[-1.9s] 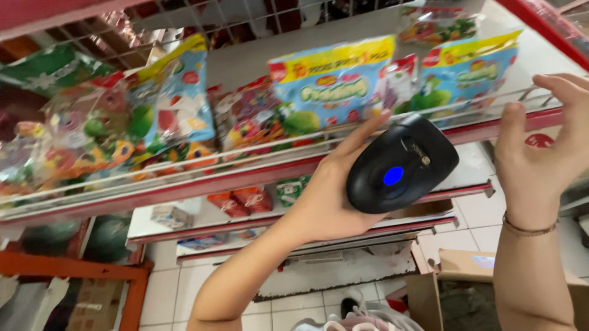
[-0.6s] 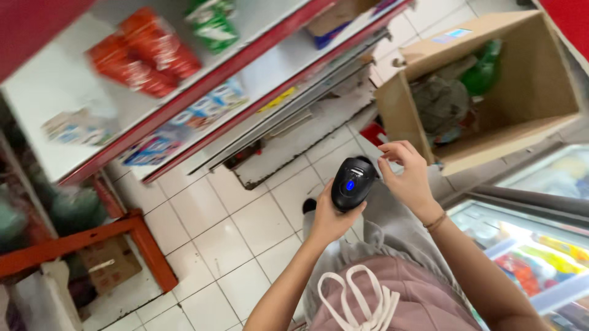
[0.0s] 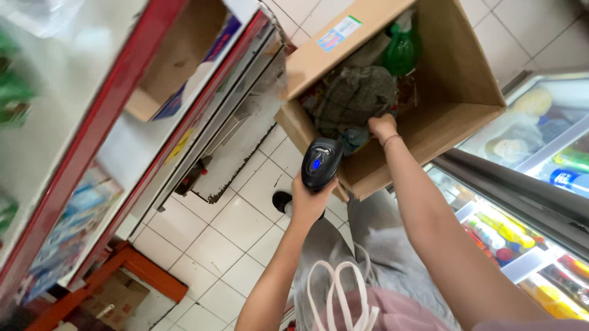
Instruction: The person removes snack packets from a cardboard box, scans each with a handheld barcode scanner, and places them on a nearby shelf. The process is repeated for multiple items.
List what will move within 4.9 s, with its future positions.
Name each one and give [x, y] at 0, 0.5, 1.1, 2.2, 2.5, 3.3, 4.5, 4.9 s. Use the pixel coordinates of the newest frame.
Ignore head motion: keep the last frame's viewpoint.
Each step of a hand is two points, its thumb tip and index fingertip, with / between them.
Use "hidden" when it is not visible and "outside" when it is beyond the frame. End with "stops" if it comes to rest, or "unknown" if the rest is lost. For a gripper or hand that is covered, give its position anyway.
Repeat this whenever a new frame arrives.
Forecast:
black handheld barcode scanner: [320, 164] [319, 158] [322, 156] [248, 302] outside outside outside outside
blue and yellow pudding packet: hidden hidden hidden [298, 209] [144, 305] outside outside outside
left hand: [335, 179]/[325, 167] [331, 171]/[322, 154] [336, 168]/[327, 155] outside/[261, 283] outside outside outside outside
right hand: [368, 117]/[371, 121] [371, 108]/[383, 107] [361, 118]/[370, 104] [331, 184]/[311, 168] [150, 301]/[131, 256] outside outside outside

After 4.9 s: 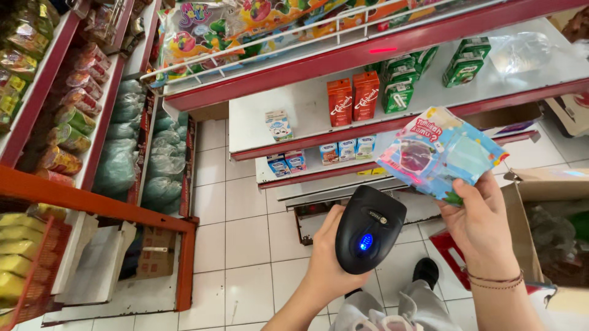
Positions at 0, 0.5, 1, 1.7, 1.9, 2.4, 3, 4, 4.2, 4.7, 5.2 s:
black handheld barcode scanner: [369, 230] [370, 233] [477, 216] outside outside outside outside outside [545, 49] [425, 194] [449, 246]
blue and yellow pudding packet: [440, 154] [445, 156] [472, 142] outside outside outside outside outside outside hidden hidden
left hand: [372, 252]/[367, 217] [375, 255]/[373, 223] [471, 250]/[475, 204] outside outside outside outside outside [573, 74]/[558, 58] [441, 212]/[438, 208] [463, 263]/[456, 267]
right hand: [456, 182]/[464, 146] [457, 184]/[470, 151] [519, 192]/[472, 153] outside outside outside outside outside outside [499, 185]/[501, 174] [504, 257]/[504, 251]

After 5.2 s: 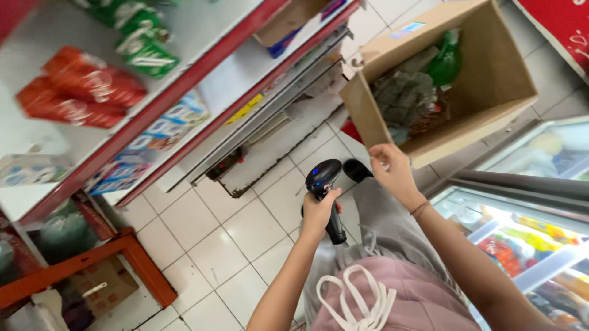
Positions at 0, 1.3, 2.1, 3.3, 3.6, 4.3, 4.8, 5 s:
black handheld barcode scanner: [323, 178] [388, 128] [254, 219] outside outside outside outside outside
yellow mini jelly packet: hidden [443, 81] [299, 183] [163, 279] [106, 299] [107, 222] [106, 203] [104, 209]
left hand: [339, 189]/[336, 195] [411, 142]/[406, 143] [283, 242]/[262, 219] outside outside outside outside outside
right hand: [373, 159]/[372, 152] [460, 88]/[458, 95] [318, 191]/[296, 158] [147, 242]/[142, 247] [132, 315]/[108, 281] [134, 233]/[126, 209] [131, 213]/[124, 189] [126, 219]/[113, 193]

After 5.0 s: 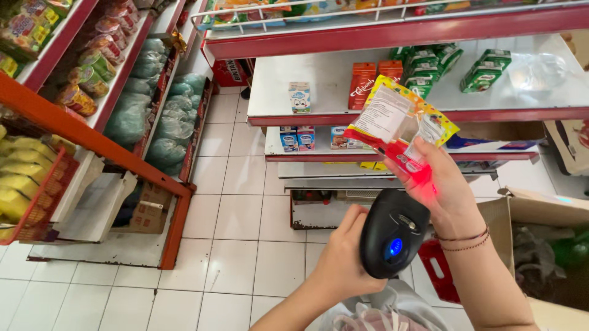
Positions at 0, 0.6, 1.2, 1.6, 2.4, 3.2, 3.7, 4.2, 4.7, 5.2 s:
black handheld barcode scanner: [393, 234] [394, 230] [424, 166] [481, 107] outside outside outside outside outside outside
yellow mini jelly packet: [401, 127] [403, 131] [411, 111] [469, 75] outside outside outside outside stops
left hand: [386, 267]/[383, 222] [390, 263]/[387, 215] [433, 191]/[431, 145] [505, 125]/[494, 91] outside outside outside outside outside [452, 24]/outside
right hand: [421, 138]/[409, 125] [411, 153]/[411, 125] [436, 143]/[428, 121] [504, 78]/[543, 26] outside outside outside outside [493, 15]/outside [505, 27]/outside

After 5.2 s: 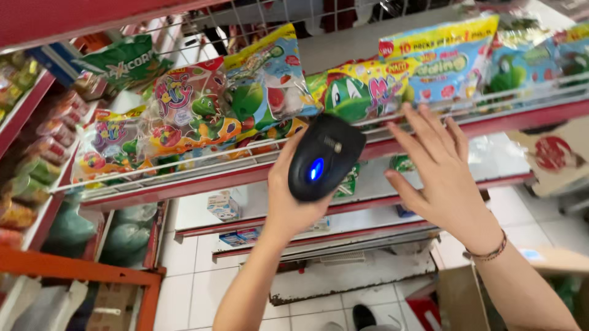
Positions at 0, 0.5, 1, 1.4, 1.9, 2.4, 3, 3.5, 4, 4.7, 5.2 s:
black handheld barcode scanner: [325, 158] [389, 291] outside outside [456, 326] [449, 323] [462, 329] [514, 330] [456, 312] outside outside
blue and yellow pudding packet: hidden hidden outside outside outside outside outside outside [521, 309] [422, 290] [408, 275]
gray-green plaid cloth: hidden [505, 329] [505, 329] [474, 326] outside outside hidden hidden hidden hidden hidden
left hand: [334, 182]/[320, 141] [393, 313]/[392, 282] outside outside outside outside outside outside outside/[470, 312] outside/[399, 330] outside/[349, 324]
right hand: [389, 174]/[394, 127] [438, 310]/[453, 289] outside outside outside outside outside outside outside/[545, 314] [447, 309]/[436, 292] [433, 295]/[424, 275]

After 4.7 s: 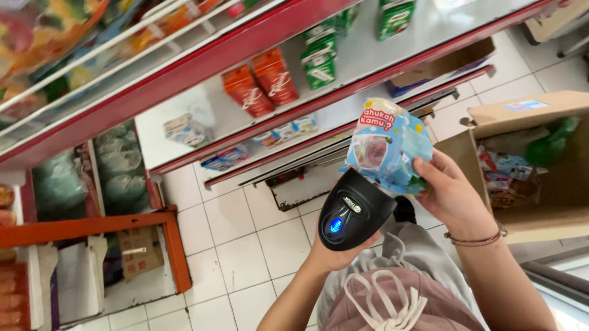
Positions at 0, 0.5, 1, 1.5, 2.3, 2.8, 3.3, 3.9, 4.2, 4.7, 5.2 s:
black handheld barcode scanner: [354, 211] [298, 211] [296, 225] [297, 234] [352, 198] outside outside outside outside [431, 190] [454, 213]
blue and yellow pudding packet: [388, 147] [369, 133] [367, 133] [379, 137] [399, 123] outside outside outside outside hidden hidden
left hand: [378, 237]/[363, 194] [318, 229]/[301, 199] [313, 244]/[302, 218] [314, 253]/[304, 228] [382, 229]/[377, 178] outside outside outside [498, 38]/outside [438, 208]/[434, 194] [460, 229]/[453, 221]
right hand: [418, 160]/[407, 147] [398, 147]/[388, 129] [399, 140]/[386, 128] [410, 145]/[401, 130] [423, 145]/[443, 99] outside outside outside outside [468, 205]/[476, 197] [467, 223]/[471, 222]

